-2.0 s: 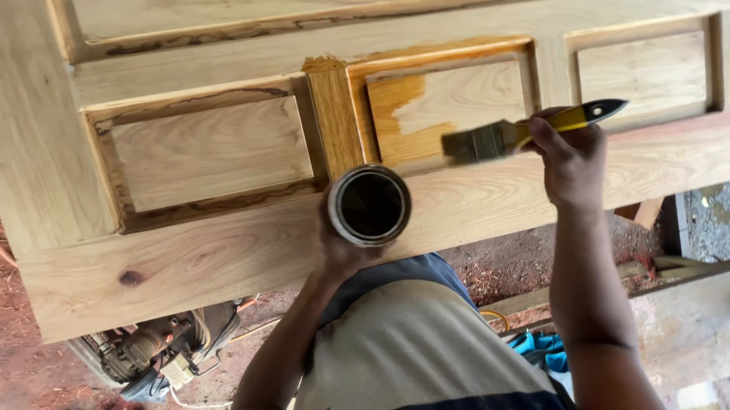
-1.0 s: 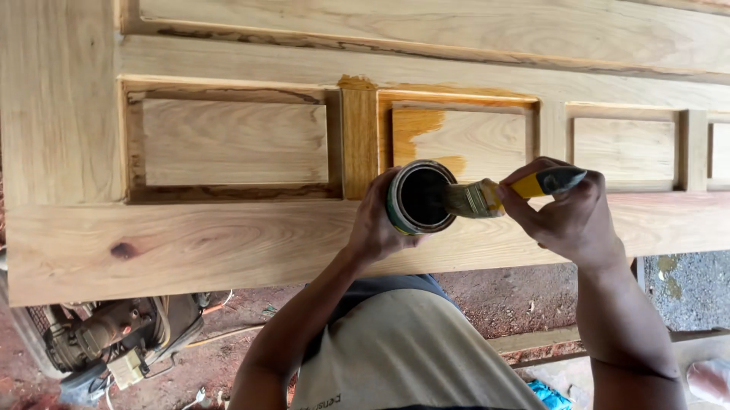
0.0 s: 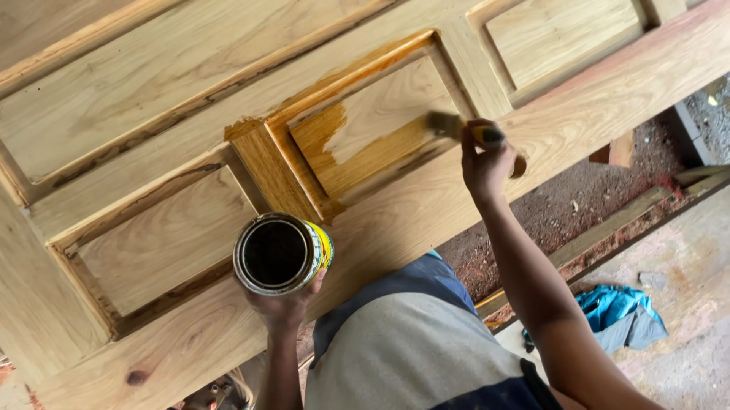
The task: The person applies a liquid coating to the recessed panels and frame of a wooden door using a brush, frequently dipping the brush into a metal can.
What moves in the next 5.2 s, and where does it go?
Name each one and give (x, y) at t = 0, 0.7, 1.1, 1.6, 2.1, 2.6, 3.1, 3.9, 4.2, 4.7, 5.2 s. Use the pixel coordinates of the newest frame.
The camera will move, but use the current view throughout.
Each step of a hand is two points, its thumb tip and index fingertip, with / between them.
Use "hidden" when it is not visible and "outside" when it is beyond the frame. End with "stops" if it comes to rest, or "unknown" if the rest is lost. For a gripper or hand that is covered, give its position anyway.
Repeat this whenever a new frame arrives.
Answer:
open green and yellow metal can: (282, 253) (263, 266) (255, 272) (270, 267) (319, 238) (362, 213) (379, 220) (345, 234) (326, 249) (327, 257) (324, 251)
paintbrush with yellow and black handle: (465, 130) (359, 160) (331, 159) (383, 95) (451, 72) (370, 211) (449, 202) (498, 76) (481, 66) (474, 50) (412, 100)
left hand: (325, 275)/(244, 248) (308, 285)/(224, 270) (301, 288)/(217, 274) (313, 281)/(230, 271) (354, 266)/(291, 236) (390, 245)/(334, 191) (395, 251)/(344, 200) (382, 256)/(317, 225) (364, 267)/(290, 252) (365, 269)/(293, 258) (364, 265)/(291, 252)
right hand: (455, 131)/(452, 134) (367, 157)/(367, 158) (336, 162)/(337, 167) (383, 94)/(382, 93) (440, 68)/(445, 66) (362, 218)/(366, 202) (444, 202)/(448, 197) (487, 77)/(491, 72) (486, 56)/(488, 55) (460, 44)/(461, 56) (426, 89)/(417, 90)

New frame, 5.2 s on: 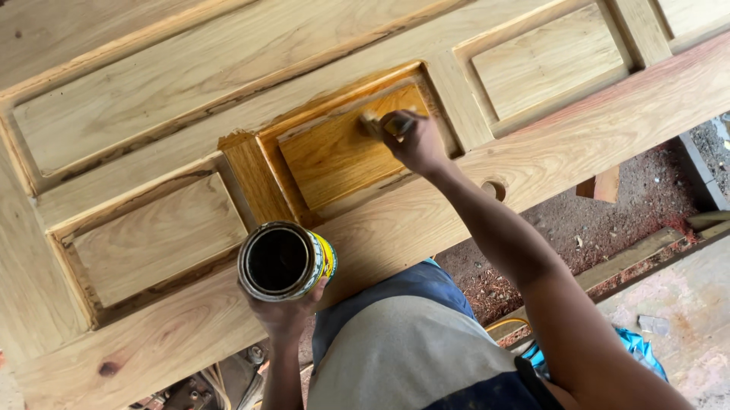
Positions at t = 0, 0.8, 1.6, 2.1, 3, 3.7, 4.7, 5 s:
open green and yellow metal can: (285, 261) (283, 259) (289, 260) (309, 252) (371, 238) (382, 215) (397, 225) (387, 236)
paintbrush with yellow and black handle: (386, 125) (399, 141) (466, 131) (430, 165) (423, 200) (521, 127) (493, 108) (474, 76)
left hand: (323, 278)/(252, 258) (323, 280)/(247, 255) (333, 282)/(253, 253) (348, 281)/(283, 243) (391, 268)/(340, 218) (415, 244)/(358, 205) (423, 242)/(370, 225) (414, 252)/(361, 243)
right hand: (399, 116)/(390, 117) (400, 143)/(400, 136) (453, 134)/(453, 130) (430, 167)/(429, 163) (417, 205)/(416, 197) (521, 120)/(525, 123) (486, 103)/(487, 109) (470, 70)/(467, 69)

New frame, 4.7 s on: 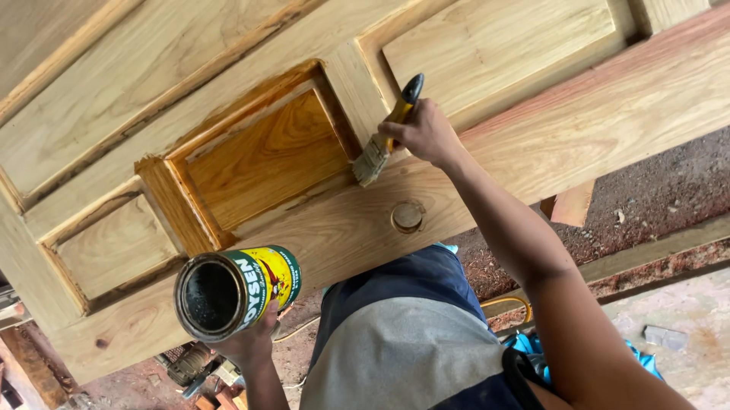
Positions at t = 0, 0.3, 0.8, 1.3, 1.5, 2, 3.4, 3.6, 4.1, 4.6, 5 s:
open green and yellow metal can: (236, 290) (237, 295) (236, 299) (237, 285) (226, 290) (200, 296) (204, 294) (205, 291) (226, 276) (244, 272) (271, 268)
paintbrush with yellow and black handle: (389, 129) (365, 87) (356, 63) (320, 55) (317, 57) (273, 70) (340, 120) (372, 137) (354, 124) (355, 136) (360, 139)
left hand: (275, 301)/(189, 303) (278, 303)/(190, 315) (280, 309)/(188, 318) (278, 298)/(203, 305) (270, 302)/(192, 305) (242, 306)/(167, 307) (246, 304)/(173, 308) (251, 299)/(172, 306) (274, 284)/(194, 290) (278, 285)/(207, 267) (300, 283)/(237, 251)
right hand: (377, 124)/(382, 129) (356, 82)/(357, 78) (347, 70)/(348, 70) (320, 65)/(331, 76) (316, 70)/(321, 68) (279, 77)/(288, 63) (330, 133)/(350, 120) (361, 124)/(367, 123) (344, 134)/(359, 131) stops

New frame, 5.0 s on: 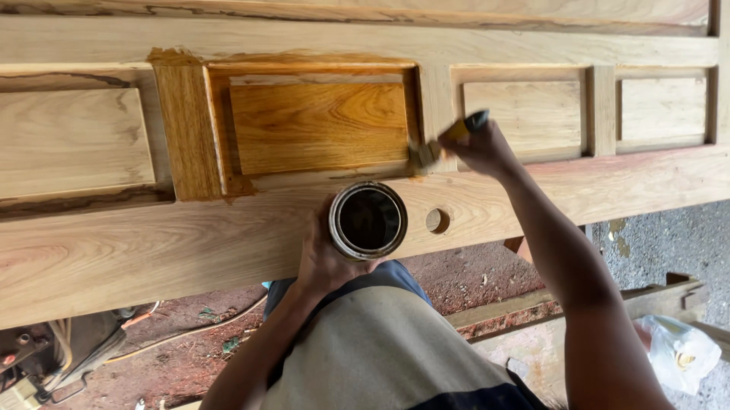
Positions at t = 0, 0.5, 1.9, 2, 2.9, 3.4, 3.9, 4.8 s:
open green and yellow metal can: (367, 221) (395, 215) (344, 214) (330, 222) (317, 231) (320, 230) (332, 229) (350, 220)
paintbrush with yellow and black handle: (448, 139) (508, 149) (487, 101) (482, 124) (478, 64) (496, 45) (488, 138) (517, 116)
left hand: (386, 245)/(340, 192) (399, 248)/(366, 189) (378, 242)/(307, 203) (367, 248)/(292, 215) (358, 254)/(277, 230) (359, 256)/(279, 233) (368, 261)/(294, 227) (382, 253)/(317, 215)
right hand: (439, 134)/(444, 130) (500, 152)/(495, 141) (474, 111)/(478, 101) (475, 133)/(477, 122) (474, 68)/(474, 59) (488, 61)/(490, 50) (478, 144)/(478, 135) (504, 127)/(504, 124)

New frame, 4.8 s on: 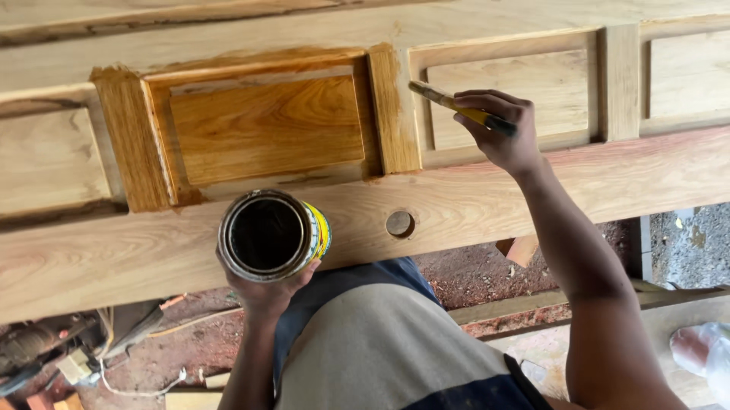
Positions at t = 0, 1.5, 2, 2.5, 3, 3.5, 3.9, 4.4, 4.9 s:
open green and yellow metal can: (273, 235) (281, 239) (290, 241) (342, 216) (308, 223) (251, 228) (173, 214) (27, 145) (22, 114)
paintbrush with yellow and black handle: (462, 108) (449, 12) (446, 129) (484, 124) (337, 207) (331, 239) (400, 234) (331, 220) (321, 207)
left hand: (314, 268)/(231, 232) (324, 271)/(239, 238) (329, 268)/(248, 235) (364, 250)/(301, 191) (322, 263)/(273, 193) (267, 266)/(217, 194) (200, 254)/(154, 193) (71, 193)/outside (47, 167)/outside
right hand: (449, 122)/(447, 120) (434, 26)/(435, 26) (439, 114)/(443, 112) (471, 130)/(472, 119) (325, 215)/(321, 198) (323, 228)/(326, 224) (408, 232)/(405, 226) (319, 215)/(331, 215) (325, 199)/(331, 204)

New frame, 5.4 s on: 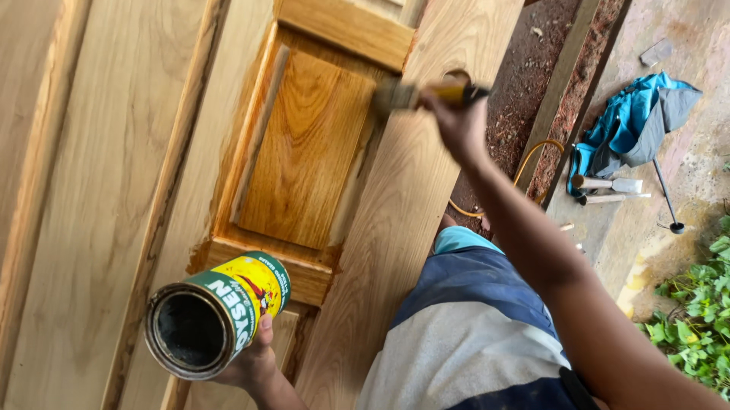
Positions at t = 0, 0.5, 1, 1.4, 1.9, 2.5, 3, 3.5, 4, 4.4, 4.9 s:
open green and yellow metal can: (218, 313) (199, 333) (217, 335) (220, 333) (225, 325) (271, 264) (320, 222) (318, 208) (254, 242) (240, 266) (229, 275)
paintbrush with yellow and black handle: (431, 96) (347, 245) (355, 178) (308, 237) (353, 139) (326, 128) (327, 196) (338, 267) (352, 60) (338, 50) (346, 96)
left hand: (262, 323)/(164, 339) (257, 331)/(158, 366) (274, 325)/(195, 353) (282, 324)/(198, 370) (289, 316)/(199, 369) (312, 287)/(223, 268) (357, 239)/(265, 230) (354, 230)/(264, 218) (297, 257)/(205, 254) (288, 273)/(199, 276) (269, 274)/(187, 286)
right hand: (417, 100)/(420, 102) (346, 249)/(345, 237) (351, 205)/(339, 190) (309, 243)/(299, 245) (356, 140)/(343, 144) (326, 134)/(312, 120) (316, 204)/(308, 199) (341, 280)/(326, 271) (344, 77)/(347, 35) (331, 79)/(344, 59) (334, 109)/(349, 93)

